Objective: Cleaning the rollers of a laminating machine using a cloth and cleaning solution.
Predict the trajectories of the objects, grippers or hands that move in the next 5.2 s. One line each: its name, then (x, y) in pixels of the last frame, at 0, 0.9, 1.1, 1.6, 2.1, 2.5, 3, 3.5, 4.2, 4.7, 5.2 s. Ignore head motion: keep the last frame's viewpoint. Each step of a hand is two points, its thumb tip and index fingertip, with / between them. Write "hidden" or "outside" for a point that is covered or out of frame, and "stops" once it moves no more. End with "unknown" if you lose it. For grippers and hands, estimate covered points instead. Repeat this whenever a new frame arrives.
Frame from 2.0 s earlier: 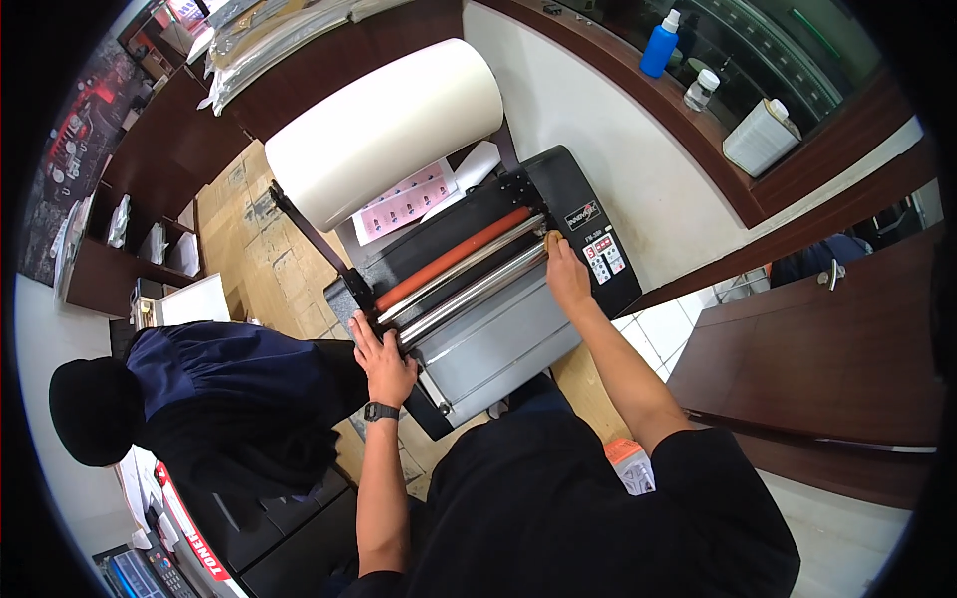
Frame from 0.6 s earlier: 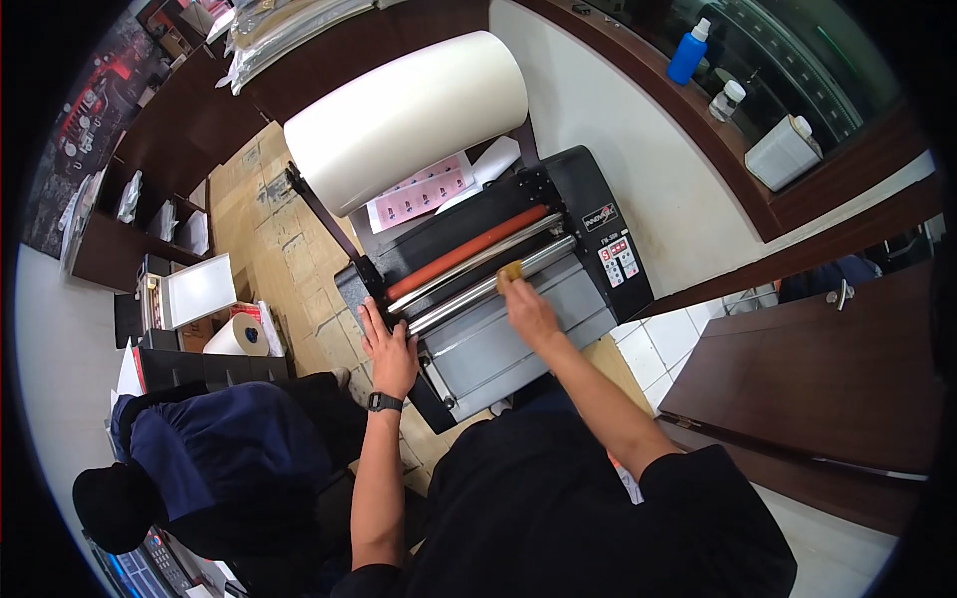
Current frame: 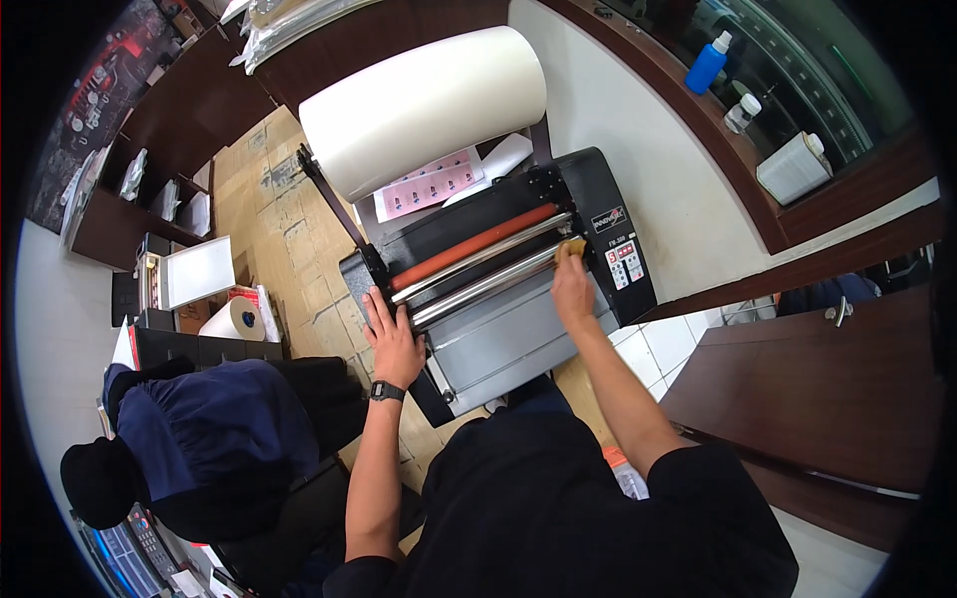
mustard-yellow cleaning cloth: (571, 248) (545, 260) (576, 242) (510, 272) (418, 315) (447, 302) (427, 313) (454, 301) (423, 314) (521, 270) (475, 291)
left hand: (418, 339)/(400, 304) (415, 342)/(401, 307) (415, 342)/(403, 307) (419, 344)/(404, 305) (407, 336)/(394, 309) (409, 336)/(397, 311) (410, 336)/(397, 310) (410, 334)/(397, 309) (410, 336)/(397, 310) (405, 338)/(392, 312) (393, 339)/(373, 318)
right hand: (548, 275)/(550, 251) (553, 270)/(554, 248) (567, 259)/(570, 237) (510, 297)/(502, 272) (434, 338)/(417, 322) (459, 324)/(444, 304) (445, 331)/(430, 314) (458, 327)/(442, 310) (437, 335)/(422, 319) (517, 295)/(509, 272) (477, 316)/(462, 299)

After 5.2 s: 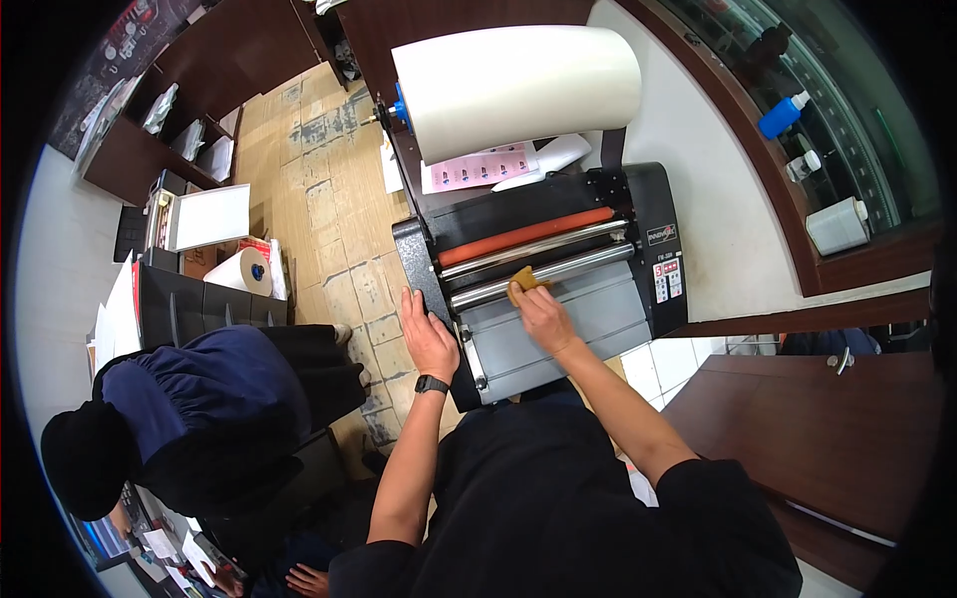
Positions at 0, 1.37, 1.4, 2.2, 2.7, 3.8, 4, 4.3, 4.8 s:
mustard-yellow cleaning cloth: (523, 280) (585, 261) (606, 258) (612, 249) (613, 258) (466, 297) (487, 287) (623, 249) (600, 255)
left hand: (430, 316)/(415, 291) (433, 312)/(417, 288) (436, 312)/(419, 288) (451, 316)/(447, 288) (453, 320)/(447, 297) unknown
right hand: (520, 306)/(509, 286) (580, 281)/(575, 267) (595, 276)/(591, 263) (604, 265)/(603, 251) (601, 272)/(603, 250) (481, 315)/(470, 290) (491, 311)/(482, 287) (622, 262)/(625, 242) (603, 266)/(609, 246)

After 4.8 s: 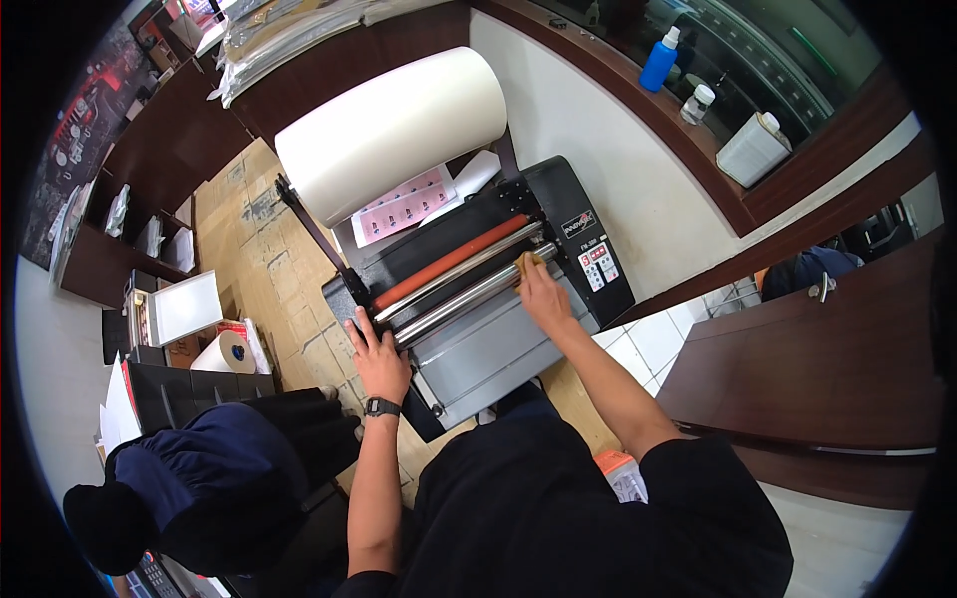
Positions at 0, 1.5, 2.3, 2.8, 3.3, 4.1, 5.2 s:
mustard-yellow cleaning cloth: (528, 262) (547, 247) (403, 337) (433, 319) (449, 307) (547, 246) (460, 302)
left hand: (402, 354)/(389, 338) (402, 355)/(390, 335) (373, 338)/(346, 321) (374, 338)/(347, 320) (373, 339)/(347, 322) (406, 349)/(391, 318) (400, 352)/(392, 300)
right hand: (533, 272)/(535, 251) (545, 264)/(552, 236) (425, 354)/(404, 327) (449, 340)/(430, 312) (459, 325)/(446, 302) (545, 266)/(542, 241) (469, 323)/(458, 293)

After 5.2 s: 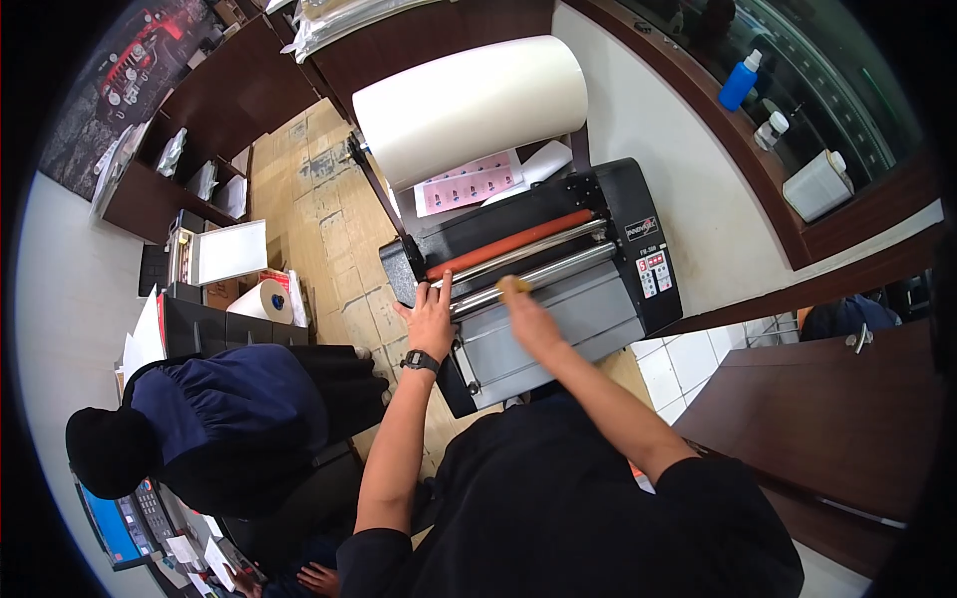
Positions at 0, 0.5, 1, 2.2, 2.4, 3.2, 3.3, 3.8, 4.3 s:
mustard-yellow cleaning cloth: (513, 286) (557, 272) (523, 285) (608, 252) (592, 260) (541, 279) (487, 301) (609, 246) (461, 303)
left hand: (445, 324)/(446, 273) (450, 339)/(439, 292) (443, 334)/(434, 292) (449, 331)/(439, 301) (447, 330)/(439, 306) (443, 326)/(436, 294) (440, 324)/(435, 293) stops
right hand: (518, 308)/(513, 276) (552, 296)/(550, 262) (521, 310)/(512, 278) (598, 275)/(603, 244) (597, 274)/(600, 242) (543, 301)/(540, 267) (495, 326)/(484, 292) (604, 266)/(607, 238) (474, 326)/(461, 296)

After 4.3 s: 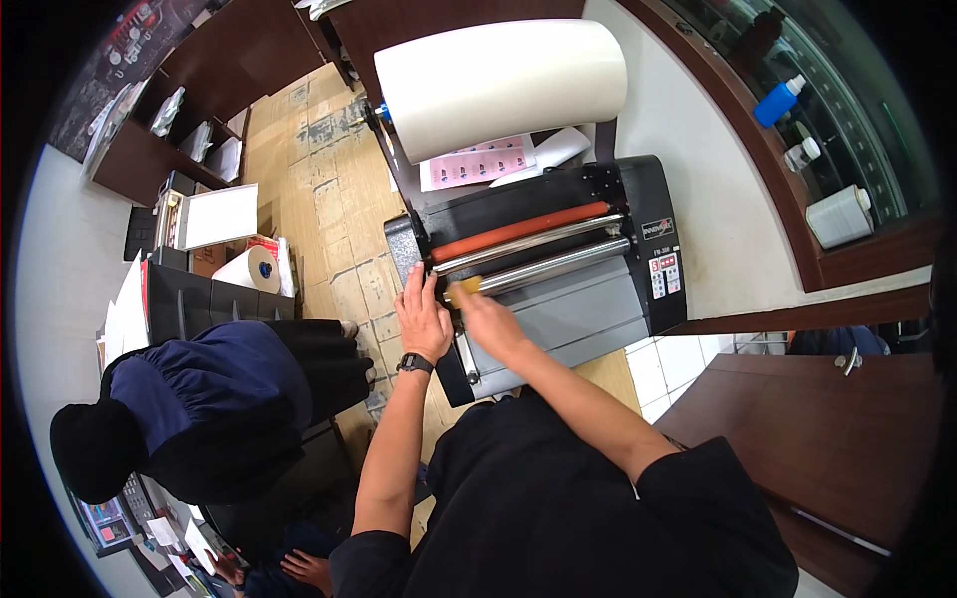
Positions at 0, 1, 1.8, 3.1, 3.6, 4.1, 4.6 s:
mustard-yellow cleaning cloth: (465, 287) (492, 282) (607, 249) (609, 247) (619, 246) (512, 280) (577, 258)
left hand: (438, 307)/(432, 273) (434, 304)/(430, 272) (454, 309)/(445, 287) (464, 309)/(442, 285) (470, 308)/(445, 295) (439, 291)/(415, 266) (423, 287)/(398, 268)
right hand: (476, 311)/(465, 279) (493, 312)/(477, 278) (604, 270)/(607, 239) (606, 269)/(614, 238) (605, 268)/(617, 236) (514, 305)/(508, 270) (567, 280)/(565, 247)

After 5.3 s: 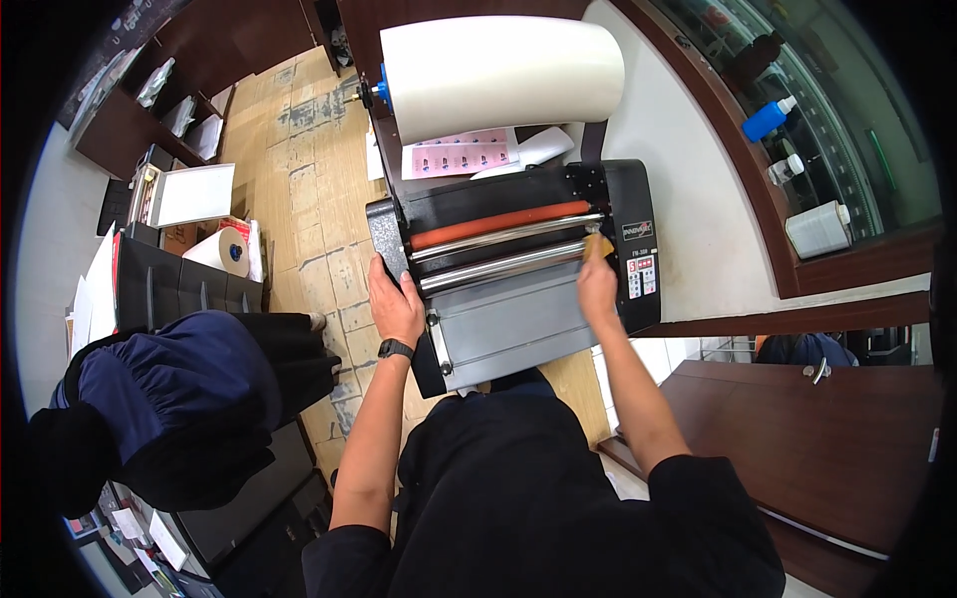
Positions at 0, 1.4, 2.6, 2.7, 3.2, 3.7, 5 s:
mustard-yellow cleaning cloth: (597, 247) (551, 313) (519, 353) (510, 342) (516, 344) (528, 369) (539, 341)
left hand: (403, 274)/(376, 254) (499, 306)/(489, 291) (504, 336)/(507, 336) (493, 331)/(498, 331) (498, 335)/(505, 335) (507, 339)/(511, 349) (481, 323)/(501, 337)
right hand: (584, 264)/(594, 233) (566, 312)/(549, 305) (534, 352)/(538, 341) (533, 355)/(537, 347) (531, 364)/(541, 337) (547, 355)/(533, 355) (599, 317)/(584, 334)

